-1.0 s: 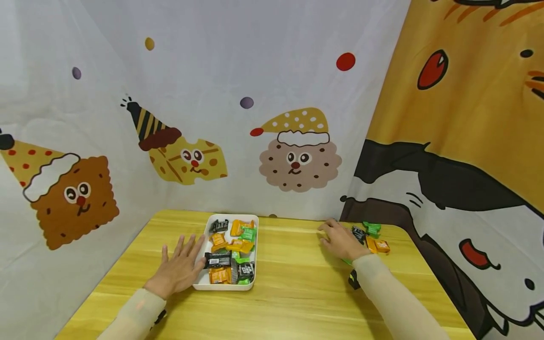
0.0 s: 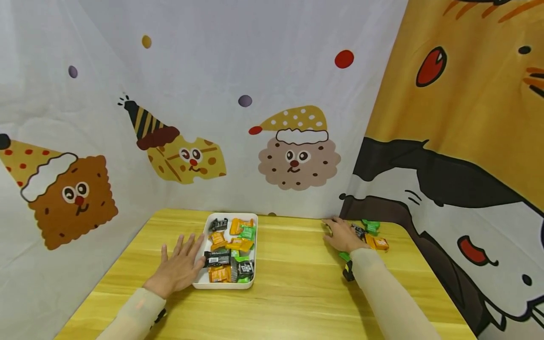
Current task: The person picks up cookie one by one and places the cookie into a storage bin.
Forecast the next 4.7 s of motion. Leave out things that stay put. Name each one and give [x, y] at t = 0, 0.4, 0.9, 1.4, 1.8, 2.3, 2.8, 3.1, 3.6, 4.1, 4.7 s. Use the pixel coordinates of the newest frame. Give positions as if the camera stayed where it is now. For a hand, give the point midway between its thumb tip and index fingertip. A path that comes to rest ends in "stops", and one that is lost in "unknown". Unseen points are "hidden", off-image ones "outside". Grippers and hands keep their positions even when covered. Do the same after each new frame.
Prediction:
black wrapped cookie: [328, 230] [328, 232] [327, 233] [325, 235] [325, 235] [323, 236] [316, 235] [310, 234] [297, 234] [282, 233] [265, 232]
right hand: [325, 229] [325, 233] [323, 236] [323, 238] [323, 239] [321, 239] [315, 238] [307, 237] [294, 236] [280, 236] [262, 235]

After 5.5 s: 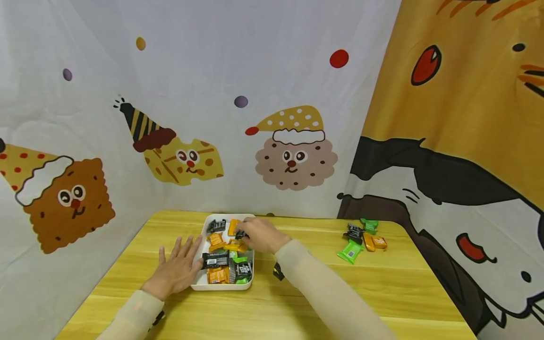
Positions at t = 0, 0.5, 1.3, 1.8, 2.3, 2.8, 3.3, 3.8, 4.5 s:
black wrapped cookie: [241, 234] [228, 239] stops
right hand: [239, 237] [227, 241] [226, 241] [246, 246] [279, 250] [319, 250] [348, 255] [347, 255] [346, 259]

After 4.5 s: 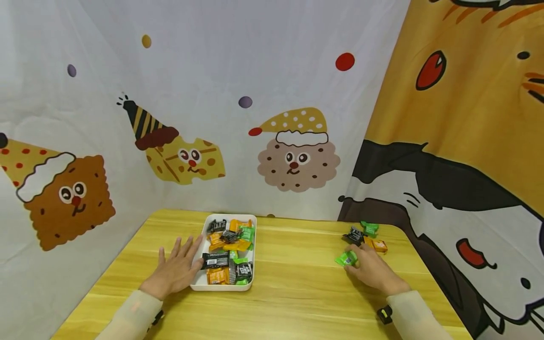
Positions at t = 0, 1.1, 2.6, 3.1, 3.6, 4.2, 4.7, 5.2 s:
green wrapped cookie: [346, 259] [337, 263] [292, 264] [279, 260] [265, 255] [244, 253] [242, 252] [246, 249]
right hand: [347, 262] [336, 267] [291, 267] [277, 263] [263, 258] [245, 254] [241, 253] [249, 250]

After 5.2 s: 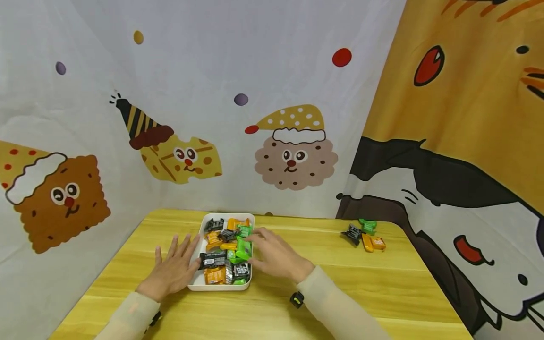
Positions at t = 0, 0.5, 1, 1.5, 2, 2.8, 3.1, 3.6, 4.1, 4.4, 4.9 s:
black wrapped cookie: [352, 235] [352, 235] [352, 235] [352, 235] [351, 235] [349, 235] [349, 236] [348, 239] [341, 242] [334, 245] [322, 251]
right hand: [247, 250] [268, 251] [294, 249] [319, 245] [338, 240] [348, 234] [348, 235] [344, 238] [335, 244] [328, 248] [318, 253]

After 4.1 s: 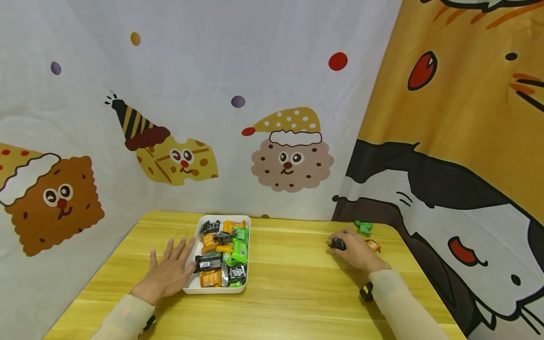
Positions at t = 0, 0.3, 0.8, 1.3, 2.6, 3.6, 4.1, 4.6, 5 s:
black wrapped cookie: [337, 244] [330, 247] [318, 252] [308, 250] [276, 242] [250, 238] [234, 239] [216, 241] [206, 244]
right hand: [331, 246] [325, 250] [314, 255] [304, 253] [271, 243] [244, 240] [229, 242] [210, 244] [206, 246]

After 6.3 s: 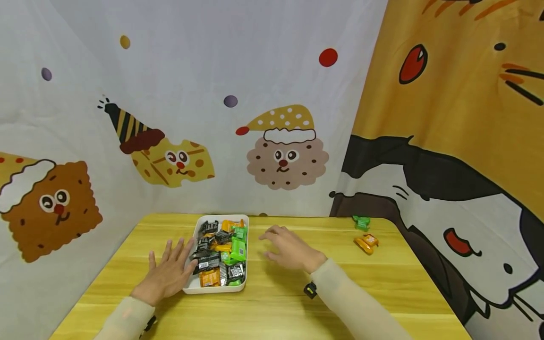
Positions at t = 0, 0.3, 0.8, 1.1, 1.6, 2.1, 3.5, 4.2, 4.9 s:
orange wrapped cookie: [366, 244] [366, 244] [366, 244] [366, 244] [364, 243] [361, 242] [356, 244] [341, 244] [316, 244]
right hand: [262, 247] [277, 245] [305, 241] [321, 240] [347, 241] [360, 241] [356, 247] [339, 247] [314, 245]

